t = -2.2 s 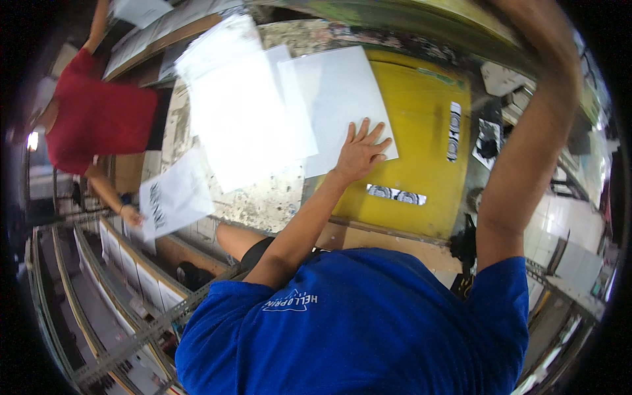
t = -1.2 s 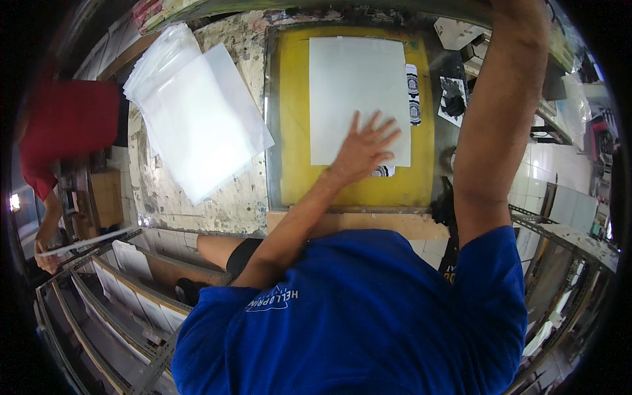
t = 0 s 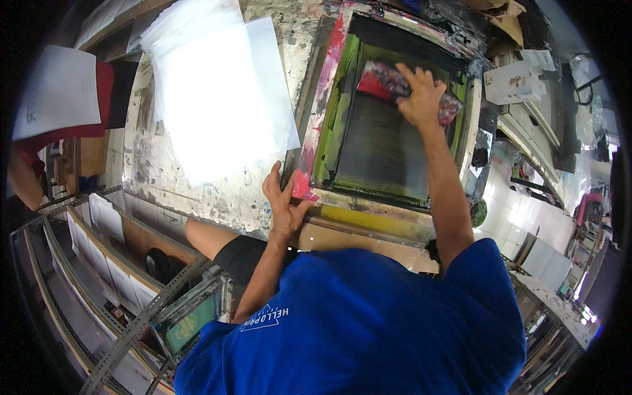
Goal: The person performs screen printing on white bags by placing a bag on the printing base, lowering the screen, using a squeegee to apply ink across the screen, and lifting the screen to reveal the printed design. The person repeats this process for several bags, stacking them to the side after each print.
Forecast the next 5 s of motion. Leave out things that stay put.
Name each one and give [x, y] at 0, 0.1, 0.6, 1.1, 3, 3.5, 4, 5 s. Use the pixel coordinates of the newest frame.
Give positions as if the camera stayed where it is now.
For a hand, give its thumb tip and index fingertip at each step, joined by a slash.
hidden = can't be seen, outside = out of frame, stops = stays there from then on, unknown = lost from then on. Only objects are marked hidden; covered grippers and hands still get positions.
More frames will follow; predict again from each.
ink-stained wooden printing screen: [390, 123] [392, 118] [391, 115] [400, 114] hidden hidden [500, 48] [506, 71]
red ink-stained squeegee: [408, 92] [412, 67] [417, 30] [411, 130] hidden hidden hidden hidden
white plastic bag: hidden hidden hidden hidden [240, 100] [193, 130] stops
white plastic bag: [232, 102] [232, 102] [232, 102] [232, 102] hidden [229, 99] [277, 103] [409, 133]
left hand: [319, 200]/[298, 171] [319, 202]/[297, 173] [318, 202]/[297, 173] [316, 200]/[291, 171] [159, 123]/[158, 125] [260, 126]/[252, 109] unknown
right hand: [403, 99]/[399, 63] [407, 73]/[400, 39] [411, 31]/[405, 9] [419, 136]/[420, 95] unknown

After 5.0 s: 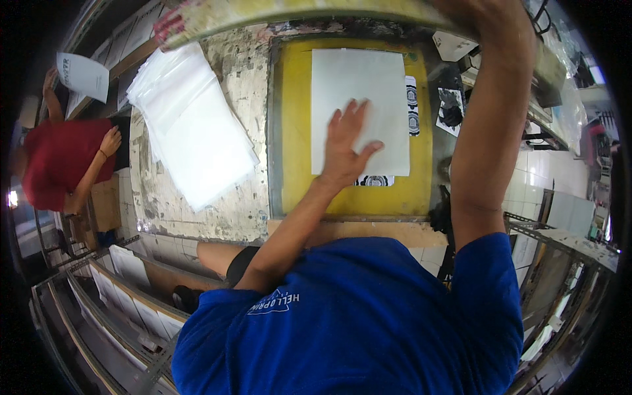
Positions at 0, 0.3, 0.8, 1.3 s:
ink-stained wooden printing screen: [346, 8] [347, 93] [351, 102] [350, 104]
red ink-stained squeegee: hidden [350, 136] [362, 142] [354, 41]
left hand: [375, 150]/[357, 111] [294, 180]/[253, 151] [306, 199]/[281, 176] [307, 204]/[282, 181]
right hand: outside [367, 144]/[343, 106] [360, 153]/[343, 120] [351, 48]/[335, 23]

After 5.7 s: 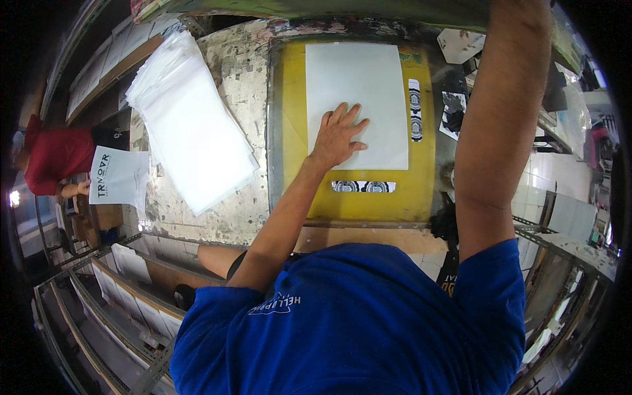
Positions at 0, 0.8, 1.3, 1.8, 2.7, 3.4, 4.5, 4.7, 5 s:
ink-stained wooden printing screen: hidden hidden [337, 89] [357, 103] [354, 103] [360, 102] outside outside outside
red ink-stained squeegee: hidden hidden [345, 81] [365, 169] [360, 26] [379, 177] hidden hidden hidden
white plastic bag: [357, 106] [361, 116] [337, 172] hidden hidden hidden [360, 113] [323, 99] [233, 122]
left hand: [365, 149]/[367, 123] [372, 163]/[372, 134] [284, 176]/[225, 123] [309, 201]/[284, 176] [309, 205]/[283, 180] [290, 193]/[260, 174] [301, 53]/[298, 52] [246, 68]/[245, 67] [159, 139]/[159, 137]

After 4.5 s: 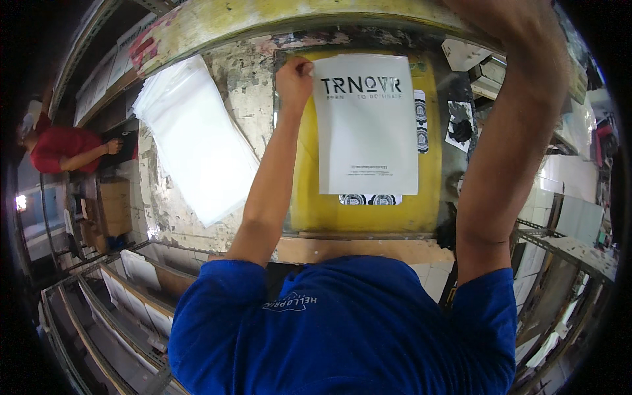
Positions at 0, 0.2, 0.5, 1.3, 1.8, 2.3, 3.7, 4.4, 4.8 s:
ink-stained wooden printing screen: [346, 14] [330, 8] outside [315, 17] [346, 25] [322, 16] [350, 11] [352, 40] [342, 103]
red ink-stained squeegee: hidden hidden hidden hidden outside hidden hidden hidden [368, 85]
white plastic bag: [366, 125] [329, 111] [240, 134] [201, 189] [201, 189] [201, 189] [201, 189] hidden hidden
white plastic bag: hidden hidden hidden hidden hidden hidden [362, 118] [356, 147] [347, 191]
left hand: [305, 66]/[303, 64] [251, 82]/[251, 81] [167, 152]/[167, 150] [436, 377]/[457, 369] [419, 391]/[439, 384] outside/[428, 386] [388, 160]/[390, 129] unknown
right hand: outside outside outside outside outside outside outside outside [383, 109]/[359, 56]

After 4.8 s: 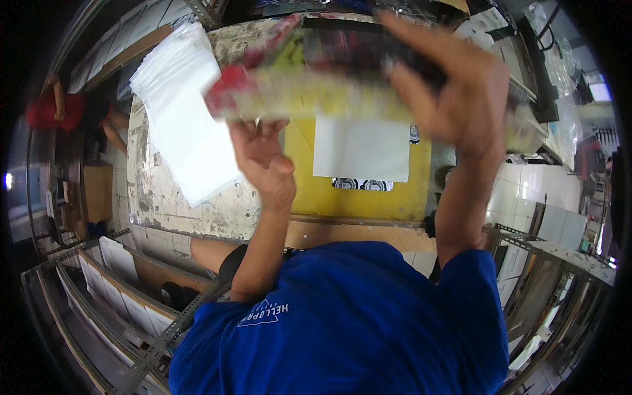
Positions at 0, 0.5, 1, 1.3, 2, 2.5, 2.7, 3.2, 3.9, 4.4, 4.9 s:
ink-stained wooden printing screen: [360, 69] [362, 105] [361, 110] [363, 106] [363, 103] [379, 0] outside outside outside outside outside
red ink-stained squeegee: [390, 51] [367, 168] [370, 69] [371, 33] [371, 120] outside outside hidden hidden hidden hidden
white plastic bag: [361, 143] [361, 143] [361, 143] [361, 143] [361, 143] [361, 143] [372, 110] [363, 88] [118, 144] stops
white plastic bag: hidden hidden hidden hidden hidden hidden hidden hidden hidden [197, 128] [325, 97]
left hand: [307, 143]/[243, 99] [307, 196]/[284, 171] [307, 202]/[283, 178] [307, 202]/[283, 177] [296, 191]/[273, 172] [301, 50]/[286, 39] [325, 60]/[314, 53] [281, 61]/[279, 61] [141, 164]/[135, 169] [253, 144]/[249, 139] [353, 143]/[355, 119]
right hand: [400, 73]/[386, 27] [362, 176]/[349, 144] [367, 77]/[356, 48] [363, 36]/[353, 16] [379, 127]/[366, 89] outside outside outside outside outside outside

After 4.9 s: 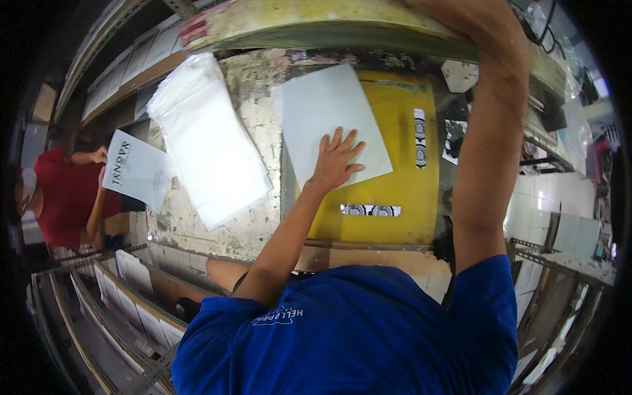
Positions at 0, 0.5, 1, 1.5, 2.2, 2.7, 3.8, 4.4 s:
ink-stained wooden printing screen: [365, 25] [371, 35] [371, 50] [361, 111] [367, 133] [365, 137] [373, 125] [375, 32]
red ink-stained squeegee: hidden hidden hidden [378, 94] [375, 167] [372, 74] [388, 170] hidden
white plastic bag: [331, 126] [369, 141] [368, 144] [359, 186] hidden hidden hidden [368, 145]
left hand: [361, 169]/[361, 145] [387, 192]/[395, 167] [389, 196]/[397, 171] [307, 182]/[254, 135] [317, 225]/[293, 202] [316, 228]/[294, 205] [286, 201]/[263, 185] [321, 90]/[310, 79]
right hand: outside outside outside [379, 110]/[358, 60] [369, 174]/[358, 145] [365, 79]/[354, 55] [384, 170]/[359, 130] outside

